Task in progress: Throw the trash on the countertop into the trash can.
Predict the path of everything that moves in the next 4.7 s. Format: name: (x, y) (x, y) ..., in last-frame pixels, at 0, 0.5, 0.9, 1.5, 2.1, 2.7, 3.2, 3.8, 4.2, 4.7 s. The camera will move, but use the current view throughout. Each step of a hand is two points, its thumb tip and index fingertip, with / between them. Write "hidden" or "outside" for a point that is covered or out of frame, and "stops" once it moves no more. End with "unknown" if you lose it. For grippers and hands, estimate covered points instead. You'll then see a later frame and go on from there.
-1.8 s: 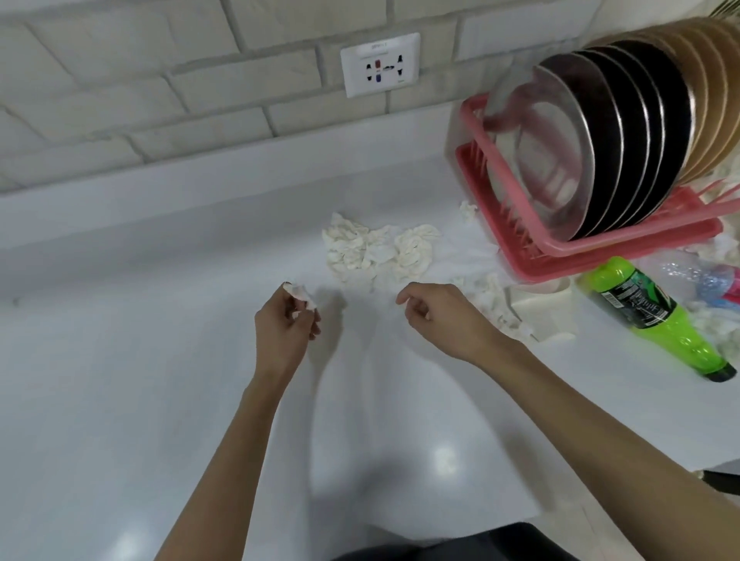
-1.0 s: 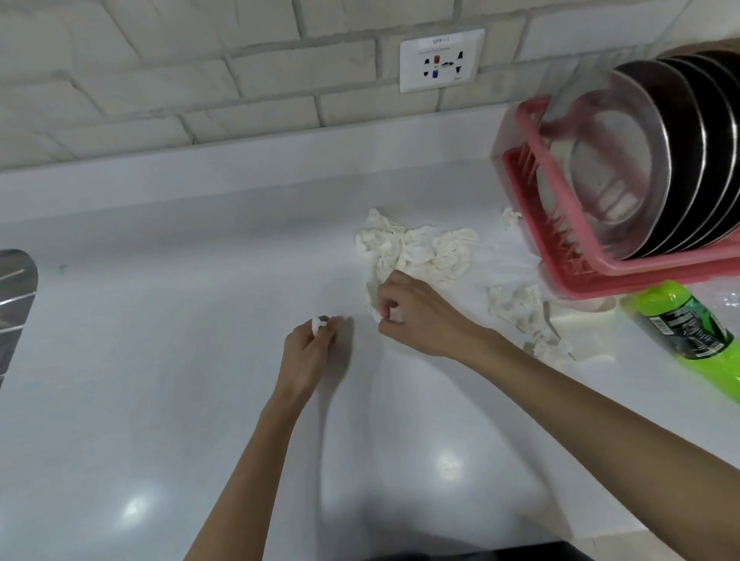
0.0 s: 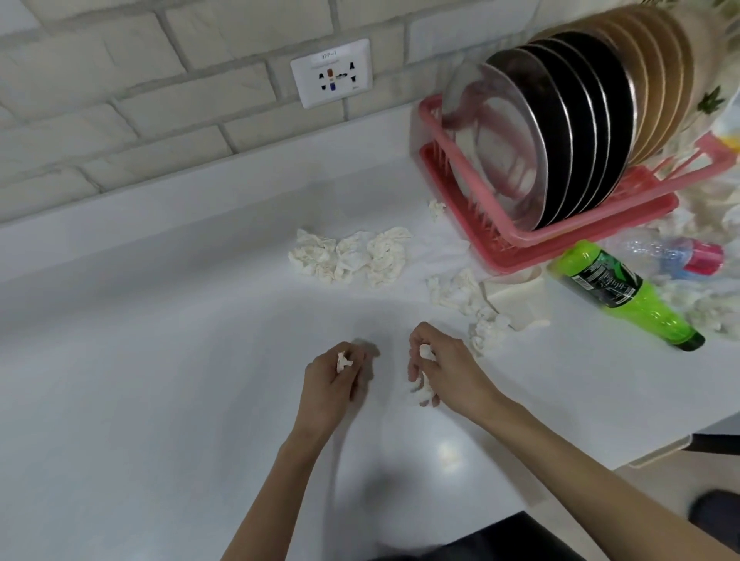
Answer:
small white tissue wad: (343, 362) (357, 368) (362, 365) (391, 363) (619, 425) outside (739, 459) (646, 431) hidden hidden
crumpled white tissue: (424, 372) (428, 370) (429, 359) (462, 392) (731, 476) hidden hidden (680, 470) (675, 459) (669, 446)
left hand: (351, 358)/(372, 367) (383, 353)/(379, 389) (375, 354)/(393, 371) (412, 352)/(411, 381) (628, 409)/(642, 431) outside outside (653, 440)/(643, 439) (648, 435)/(643, 432) (625, 430)/(625, 435)
right hand: (428, 357)/(417, 362) (400, 374)/(434, 382) (398, 350)/(417, 374) (432, 367)/(443, 398) (670, 431)/(672, 484) outside outside (672, 468)/(662, 466) (664, 473)/(657, 466) (657, 451)/(670, 443)

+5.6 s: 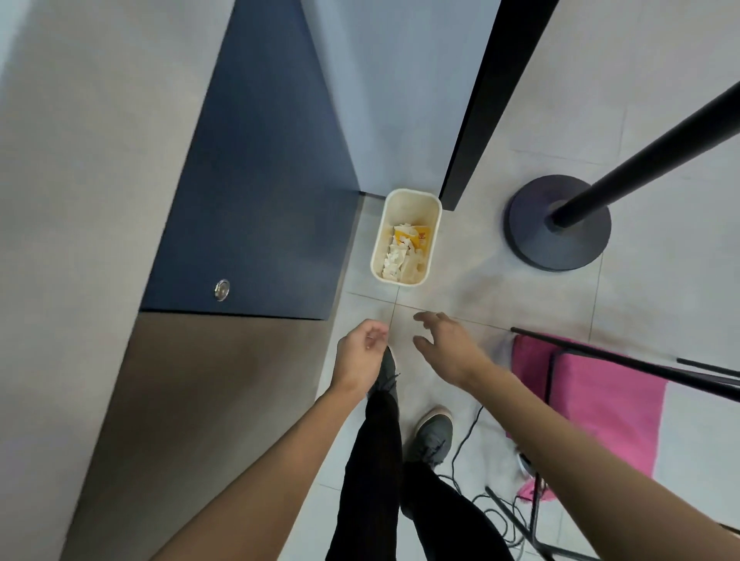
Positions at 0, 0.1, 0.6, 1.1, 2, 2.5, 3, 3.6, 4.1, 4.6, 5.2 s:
left hand: (382, 339)/(391, 335) (383, 361)/(394, 356) outside/(342, 560) unknown
right hand: (417, 337)/(416, 316) (420, 349)/(419, 326) outside/(353, 520) outside unknown

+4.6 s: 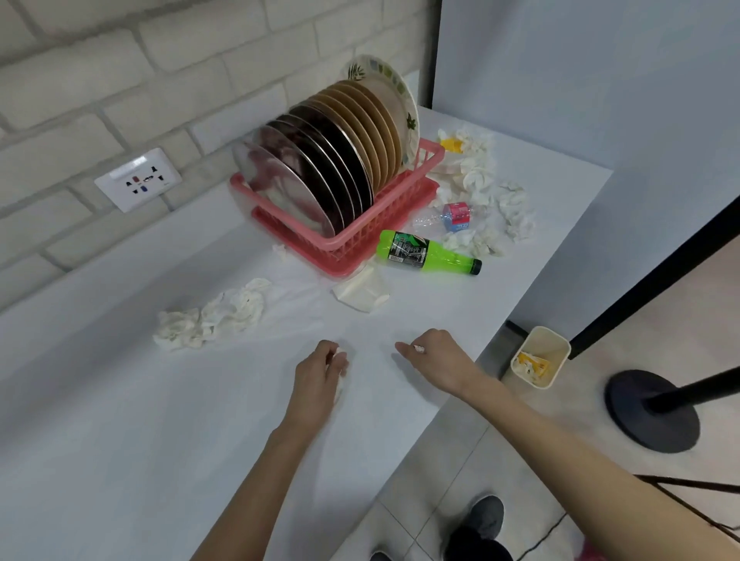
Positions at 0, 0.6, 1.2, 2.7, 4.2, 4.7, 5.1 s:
small crumpled white tissue: (419, 348) (549, 343) (671, 338) hidden hidden hidden hidden
wrinkled white tissue: (338, 368) (538, 316) (618, 313) (552, 350) hidden hidden hidden
left hand: (337, 353)/(340, 364) (564, 304)/(543, 327) (652, 310)/(634, 329) (560, 353)/(560, 355) (540, 361)/(544, 357) (551, 376)/(556, 371) (565, 391)/(571, 385)
right hand: (399, 342)/(432, 357) (576, 307)/(609, 337) (653, 323)/(671, 348) (571, 366)/(565, 369) (564, 364)/(560, 364) (585, 384)/(578, 376) (599, 406)/(588, 394)

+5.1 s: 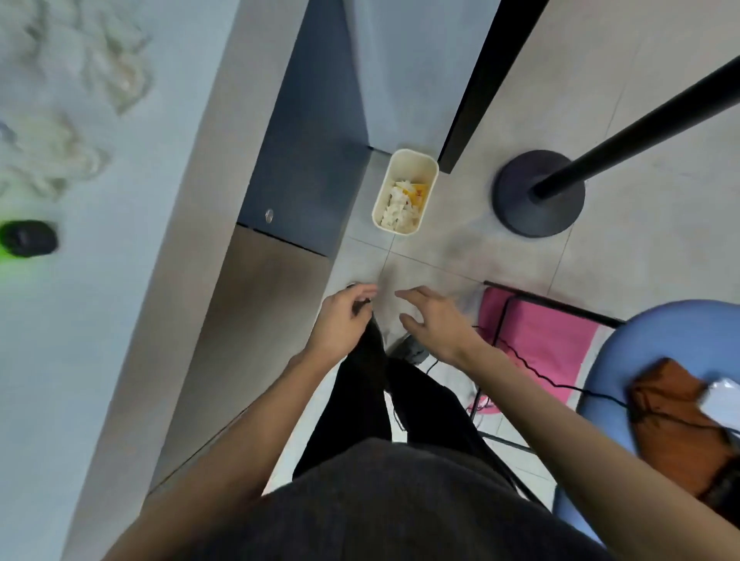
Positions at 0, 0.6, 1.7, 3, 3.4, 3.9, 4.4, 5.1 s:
left hand: (365, 306)/(377, 289) (142, 472)/(144, 434) outside outside outside outside outside outside
right hand: (403, 316)/(397, 296) (182, 464)/(167, 424) outside outside outside outside outside (25, 426)/(54, 488)

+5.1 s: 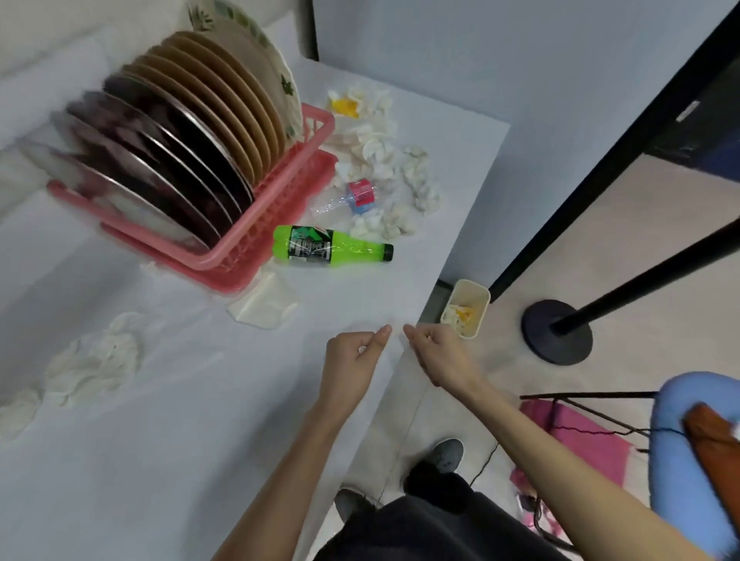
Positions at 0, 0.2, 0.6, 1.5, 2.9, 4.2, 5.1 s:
white tissue ball: (379, 353) (442, 327) hidden hidden hidden hidden hidden
left hand: (388, 325)/(358, 362) (467, 309)/(449, 341) (545, 281)/(536, 310) (504, 285)/(500, 291) (458, 311)/(460, 303) (543, 277)/(548, 256) (226, 420)/(223, 382)
right hand: (407, 323)/(422, 354) (477, 311)/(487, 344) (560, 289)/(583, 315) (524, 299)/(518, 311) (483, 301)/(490, 292) (550, 306)/(541, 284) (286, 401)/(261, 378)

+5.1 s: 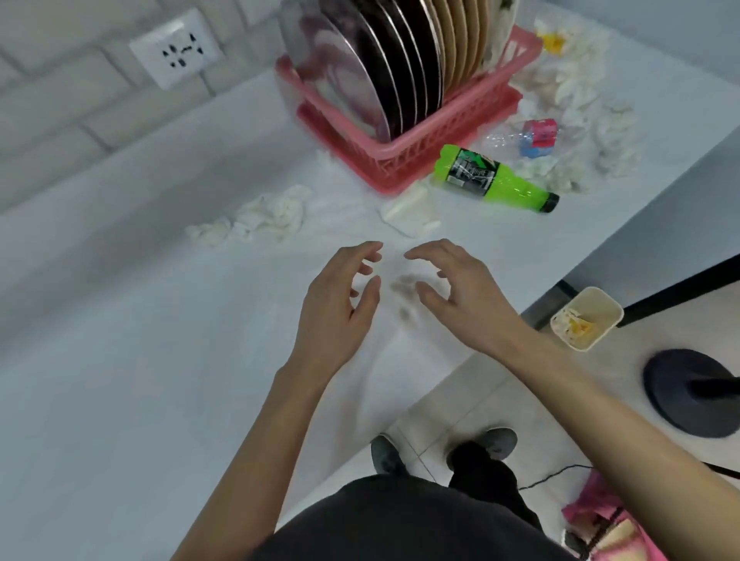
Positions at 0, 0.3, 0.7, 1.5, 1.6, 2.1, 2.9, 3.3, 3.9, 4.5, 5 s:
white tissue scrap: (209, 231) (209, 231) (209, 231) (188, 232) (195, 236) (198, 240) (205, 278) (234, 293) (262, 296) (275, 297) (332, 284)
loose white tissue: (253, 215) (253, 215) (253, 215) (250, 217) (252, 220) (235, 193) (346, 261) (353, 278) (362, 301) (386, 264) hidden
left hand: (371, 278)/(380, 244) (276, 277)/(282, 247) (211, 256)/(210, 236) (187, 239)/(193, 233) (189, 242)/(198, 234) (198, 243)/(200, 237) (214, 262)/(216, 283) (247, 278)/(251, 292) (278, 277)/(272, 309) (294, 276)/(272, 305) (351, 265)/(347, 298)
right hand: (419, 287)/(404, 259) (339, 272)/(326, 253) (302, 255)/(292, 243) (256, 224)/(245, 211) (248, 225)/(247, 206) (215, 177)/(221, 176) (308, 223)/(328, 238) (333, 311)/(326, 298) (336, 311)/(338, 281) (356, 251)/(365, 273) (390, 253)/(401, 296)

